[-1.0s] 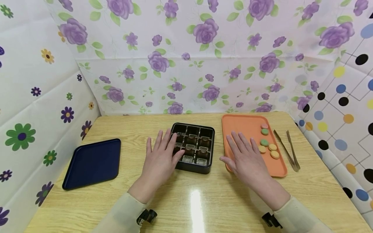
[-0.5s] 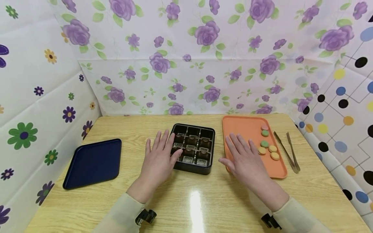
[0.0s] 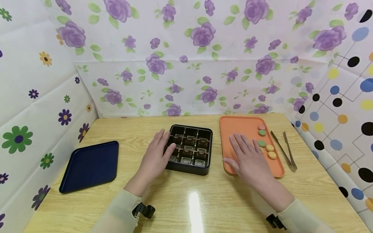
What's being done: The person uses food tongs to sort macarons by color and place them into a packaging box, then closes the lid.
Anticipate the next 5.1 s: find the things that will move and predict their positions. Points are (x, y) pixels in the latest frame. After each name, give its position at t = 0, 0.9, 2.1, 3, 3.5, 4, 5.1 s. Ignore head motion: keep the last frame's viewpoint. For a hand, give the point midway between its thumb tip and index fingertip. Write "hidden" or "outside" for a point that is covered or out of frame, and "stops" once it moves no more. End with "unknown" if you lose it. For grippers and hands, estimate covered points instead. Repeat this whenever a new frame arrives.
metal food tongs: (286, 152) (286, 152) (286, 152) (281, 151) (279, 151) (279, 150) (275, 147)
left hand: (170, 137) (169, 136) (165, 138) (162, 139) (158, 140) (157, 140) (160, 139)

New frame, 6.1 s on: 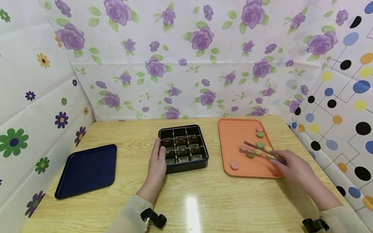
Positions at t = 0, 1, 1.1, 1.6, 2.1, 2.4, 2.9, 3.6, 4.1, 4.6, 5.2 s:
metal food tongs: (263, 153) (263, 153) (263, 153) (262, 153) (257, 149) (249, 146) (232, 145) (219, 150) (218, 152) (217, 152) (226, 148)
pink macaron: (244, 148) (243, 148) (243, 148) (243, 148) (238, 142) (229, 141) (212, 141) (198, 149) (197, 153) (196, 158) (196, 158)
right hand: (264, 156) (264, 156) (264, 156) (263, 156) (260, 152) (252, 149) (237, 149) (223, 152) (221, 154) (221, 153) (231, 152)

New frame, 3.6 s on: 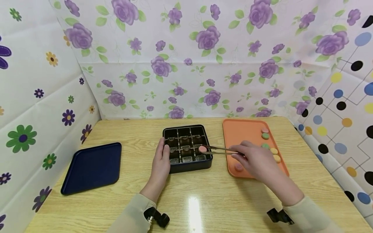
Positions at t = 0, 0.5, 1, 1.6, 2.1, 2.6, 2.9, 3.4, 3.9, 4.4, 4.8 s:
metal food tongs: (224, 151) (222, 153) (222, 153) (231, 149) (248, 155) (256, 162) (260, 165) (261, 169) (262, 169) (262, 169) (261, 166)
pink macaron: (202, 149) (201, 153) (201, 158) stops
right hand: (227, 153) (225, 154) (225, 154) (236, 153) (252, 158) (259, 163) (262, 167) (263, 170) (264, 171) (265, 171) (264, 168)

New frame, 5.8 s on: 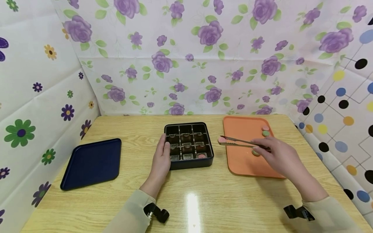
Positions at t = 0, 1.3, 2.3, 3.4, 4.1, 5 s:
metal food tongs: (243, 143) (219, 138) (220, 141) (237, 131) (258, 124) (277, 126)
pink macaron: (221, 140) (200, 136) (200, 144) stops
right hand: (248, 145) (224, 140) (223, 142) (241, 136) (262, 128) (280, 130)

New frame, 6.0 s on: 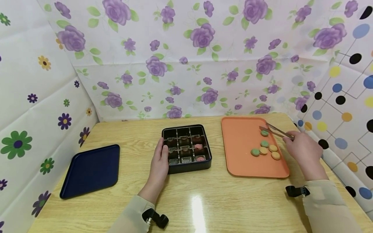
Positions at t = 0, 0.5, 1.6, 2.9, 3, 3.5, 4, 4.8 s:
metal food tongs: (276, 131) (276, 131) (275, 130) (257, 127) (253, 127) (232, 128) (215, 129) (209, 133)
pink macaron: (263, 127) (264, 127) (262, 128) (242, 123) (239, 123) (217, 124) (200, 126) (195, 131)
right hand: (280, 136) (280, 136) (281, 135) (260, 131) (257, 131) (237, 131) (221, 132) (214, 134)

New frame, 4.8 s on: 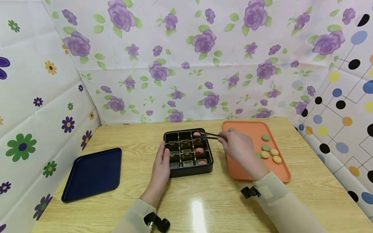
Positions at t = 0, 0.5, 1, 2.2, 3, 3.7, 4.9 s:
metal food tongs: (210, 136) (211, 135) (221, 134) (263, 141) (273, 155) (275, 159) (271, 155)
green macaron: (259, 155) (259, 155) (259, 155) (259, 155) (259, 155) (256, 156) (251, 151)
right hand: (216, 138) (216, 138) (225, 137) (266, 144) (277, 157) (279, 161) (275, 157)

